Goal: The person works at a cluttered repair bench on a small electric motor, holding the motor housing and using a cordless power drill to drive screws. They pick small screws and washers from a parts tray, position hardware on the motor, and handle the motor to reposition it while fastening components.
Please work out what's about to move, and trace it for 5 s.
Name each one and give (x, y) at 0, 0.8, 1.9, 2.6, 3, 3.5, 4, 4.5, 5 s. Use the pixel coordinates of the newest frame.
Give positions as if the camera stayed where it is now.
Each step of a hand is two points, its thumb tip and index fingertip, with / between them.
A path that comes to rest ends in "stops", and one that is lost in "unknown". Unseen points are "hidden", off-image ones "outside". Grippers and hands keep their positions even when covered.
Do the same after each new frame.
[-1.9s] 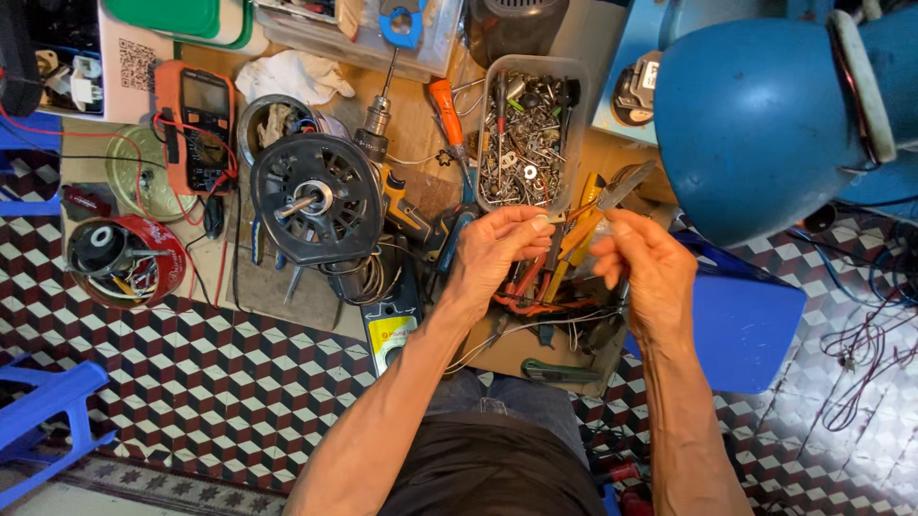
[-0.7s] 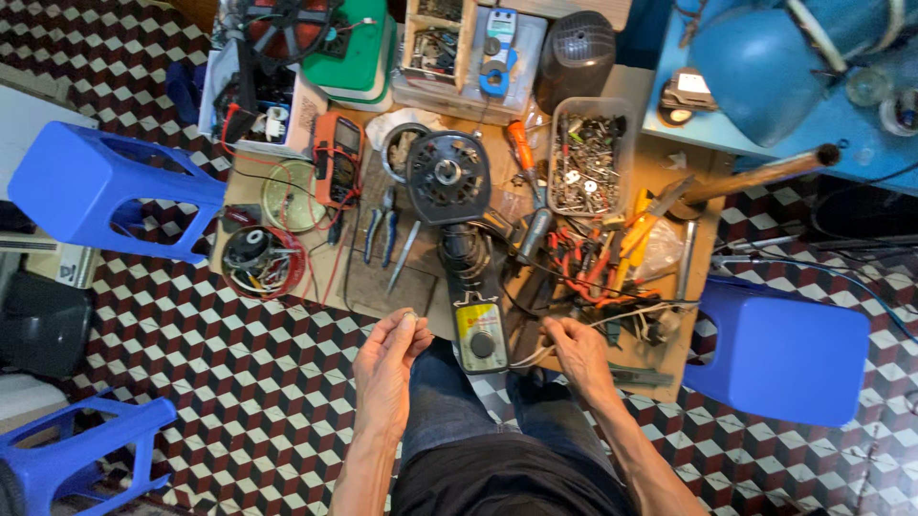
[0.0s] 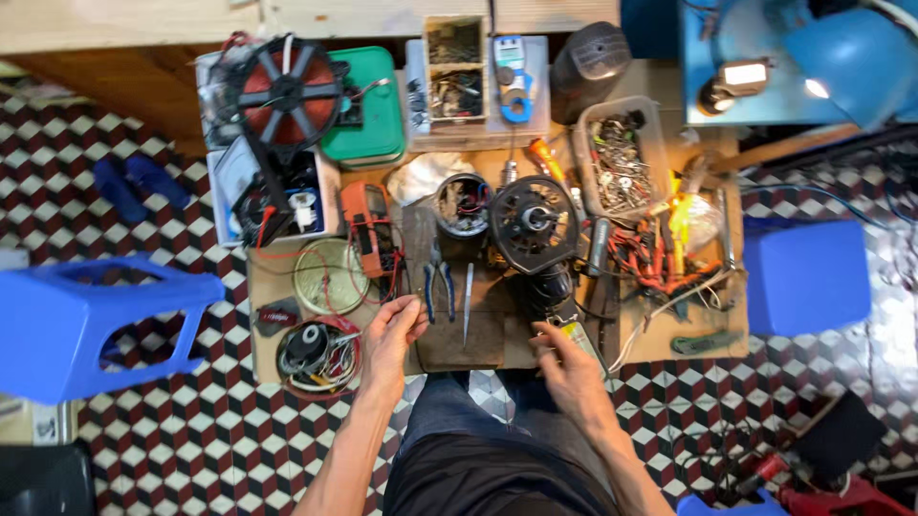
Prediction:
yellow and black cordless drill: (516, 186) (516, 186) (538, 192) (609, 208) (659, 238) (832, 342) (730, 338) (751, 387) (769, 389)
small screw with silver washer: (419, 298) (455, 312) (490, 193) (486, 186) (494, 185) (521, 216) (554, 252) (535, 259) (550, 252)
left hand: (411, 308)/(413, 303) (448, 314)/(451, 312) (484, 201)/(483, 196) (483, 195)/(481, 190) (487, 193)/(485, 189) (503, 249)/(504, 240) (543, 257)/(551, 250) (514, 270)/(525, 254) (532, 262)/(545, 246)
right hand: (545, 350)/(540, 325) (556, 255)/(551, 247) (549, 237)/(553, 222) (630, 257)/(652, 243) (650, 310)/(659, 296) (687, 357)/(701, 351) (639, 347)/(656, 334) (631, 376)/(645, 361) (632, 375)/(644, 359)

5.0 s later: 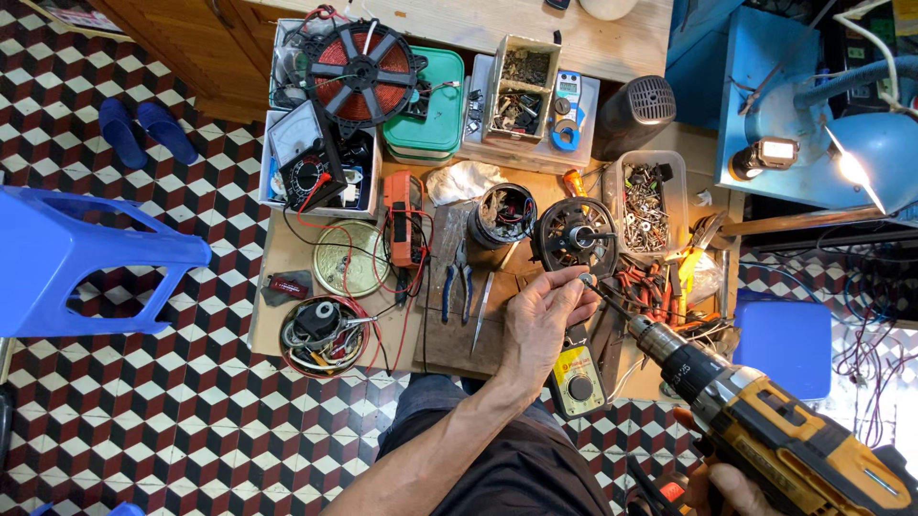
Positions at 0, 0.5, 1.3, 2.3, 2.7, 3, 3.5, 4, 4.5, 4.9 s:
yellow and black cordless drill: (782, 437) (770, 445) (825, 327) (742, 308) (735, 304) (736, 279) (734, 263) (737, 259) (717, 259) (712, 264)
small screw with silver washer: (590, 280) (596, 285) (621, 242) (587, 254) (583, 252) (590, 250) (585, 249) (588, 251) (582, 255) (579, 255)
left hand: (573, 285)/(584, 273) (591, 296)/(596, 277) (626, 252)/(625, 234) (591, 261)/(593, 242) (588, 264)/(592, 236) (591, 266)/(589, 211) (590, 268)/(582, 240) (583, 262)/(582, 247) (579, 268)/(576, 252) (575, 268)/(572, 251)
right hand: (629, 412)/(639, 400) (659, 414)/(670, 399) (748, 360)/(759, 311) (685, 325)/(693, 306) (674, 324)/(683, 308) (686, 308)/(688, 274) (684, 296)/(672, 257) (685, 290)/(674, 257) (660, 290)/(656, 265) (663, 295)/(657, 285)

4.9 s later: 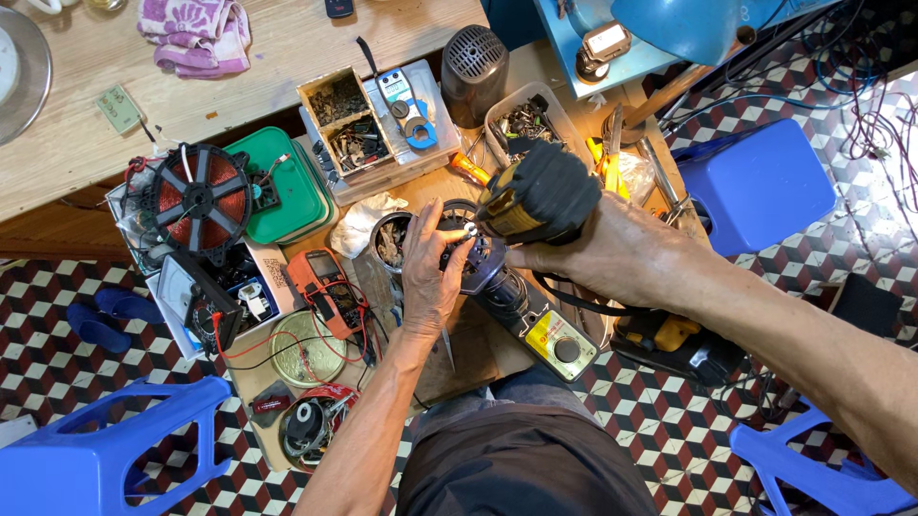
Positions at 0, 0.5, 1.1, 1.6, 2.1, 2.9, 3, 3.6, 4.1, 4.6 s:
yellow and black cordless drill: (542, 198) (666, 228) (721, 235) (573, 194) (583, 199) (576, 210) stops
small screw with silver washer: (470, 229) (457, 215) stops
left hand: (472, 244)/(458, 232) (473, 251)/(444, 214) (445, 263)/(378, 239) (469, 276)/(445, 268) (549, 178)/(545, 165) (532, 174)/(519, 166) (532, 178)/(522, 170) (538, 179)/(513, 150) (533, 187)/(519, 170) (528, 183)/(509, 166)
right hand: (502, 260)/(515, 239) (604, 280)/(613, 205) (692, 272)/(709, 241) (590, 225)/(599, 170) (591, 239)/(609, 181) (591, 239)/(604, 190) stops

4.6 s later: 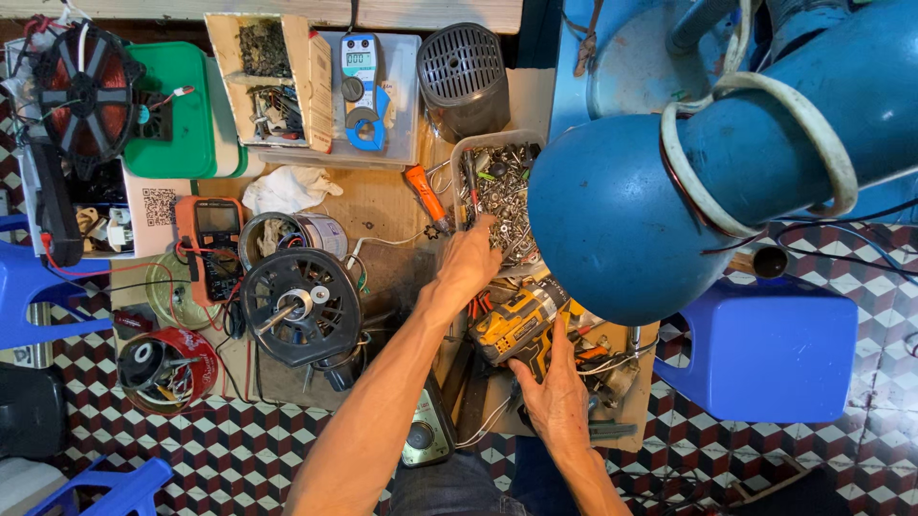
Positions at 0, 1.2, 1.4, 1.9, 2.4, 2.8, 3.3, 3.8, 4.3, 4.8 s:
yellow and black cordless drill: (516, 322) (520, 320) (522, 318) (537, 317) (536, 325) (530, 317) (531, 315) (527, 317) (502, 323) (502, 323)
left hand: (493, 252)/(487, 218) (492, 223)/(466, 182) (501, 218)/(470, 183) (536, 232)/(511, 194) (529, 251)/(512, 219) (505, 228)/(485, 198) (505, 223)/(497, 202) (498, 215)/(494, 211) (479, 274)/(480, 272) (481, 286)/(484, 284)
right hand: (513, 361)/(563, 313) (512, 361)/(566, 312) (513, 361)/(566, 311) (516, 362)/(568, 310) (517, 363)/(566, 308) (519, 363)/(570, 310) (517, 360)/(569, 309) (515, 357)/(568, 302) (487, 215)/(485, 190) (482, 180)/(487, 163)

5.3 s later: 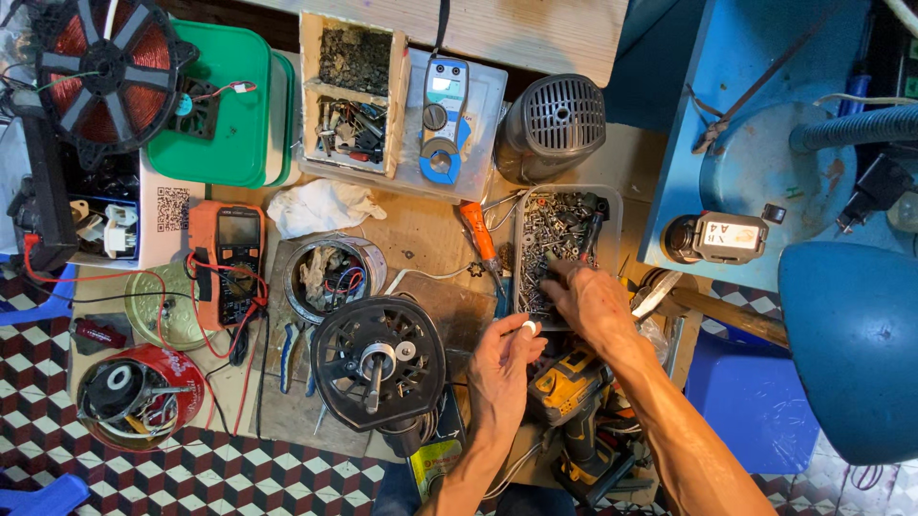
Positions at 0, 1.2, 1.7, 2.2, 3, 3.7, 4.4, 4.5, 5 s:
flat silver washer: (529, 328) (524, 332) (531, 315) (538, 294) (564, 283) (562, 285) (568, 319) (562, 321) (579, 369)
small metal screw: hidden hidden (560, 275) (576, 284) (579, 284) (595, 297) (572, 317) (566, 322) (577, 373)
left hand: (525, 331)/(526, 320) (518, 334)/(521, 323) (527, 318)/(530, 307) (535, 300)/(541, 280) (549, 283)/(567, 285) (548, 288)/(559, 288) (553, 315)/(563, 324) (550, 319)/(562, 326) (559, 382)/(569, 388)
right hand: (547, 284)/(552, 265) (539, 232)/(545, 223) (573, 276)/(562, 279) (592, 284)/(572, 289) (595, 285)/(561, 294) (611, 298)/(596, 290) (583, 311)/(557, 320) (574, 326)/(563, 336) (598, 377)/(584, 369)

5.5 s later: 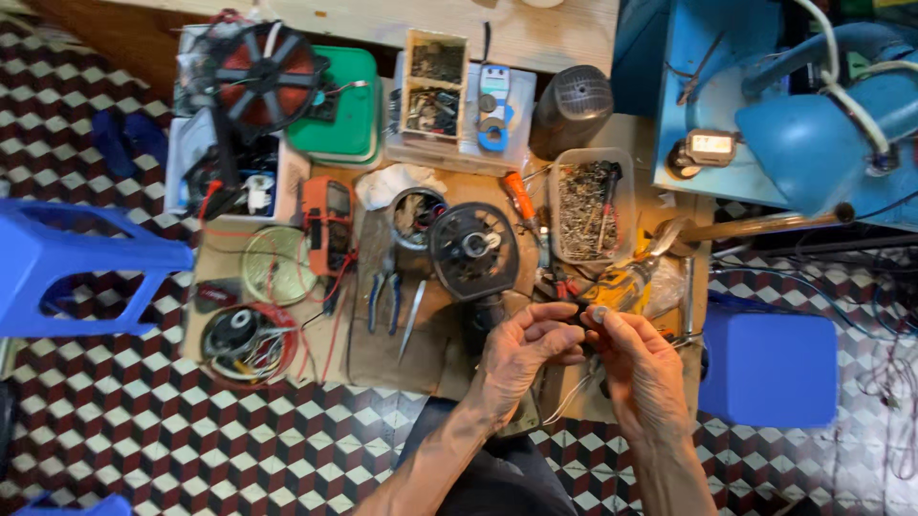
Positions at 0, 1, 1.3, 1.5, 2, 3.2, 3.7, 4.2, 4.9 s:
flat silver washer: (588, 315) (325, 341) (315, 339) (298, 326) (284, 330) (299, 347) (344, 380) (347, 390) (285, 310)
small metal screw: (585, 314) (325, 343) (314, 341) (297, 328) (282, 331) (297, 347) (342, 381) (345, 390) (283, 310)
left hand: (564, 334)/(568, 316) (307, 346)/(336, 343) (301, 342)/(328, 344) (284, 331)/(309, 322) (223, 291)/(238, 279) (283, 253)/(287, 241) (300, 255)/(299, 245) (318, 251)/(314, 252) (252, 266)/(259, 261)
right hand: (620, 321)/(607, 315) (324, 357)/(336, 347) (308, 351)/(323, 343) (289, 339)/(302, 333) (284, 328)/(292, 335) (297, 348)/(303, 353) (343, 381)/(349, 384) (348, 390)/(353, 393) (294, 312)/(292, 313)

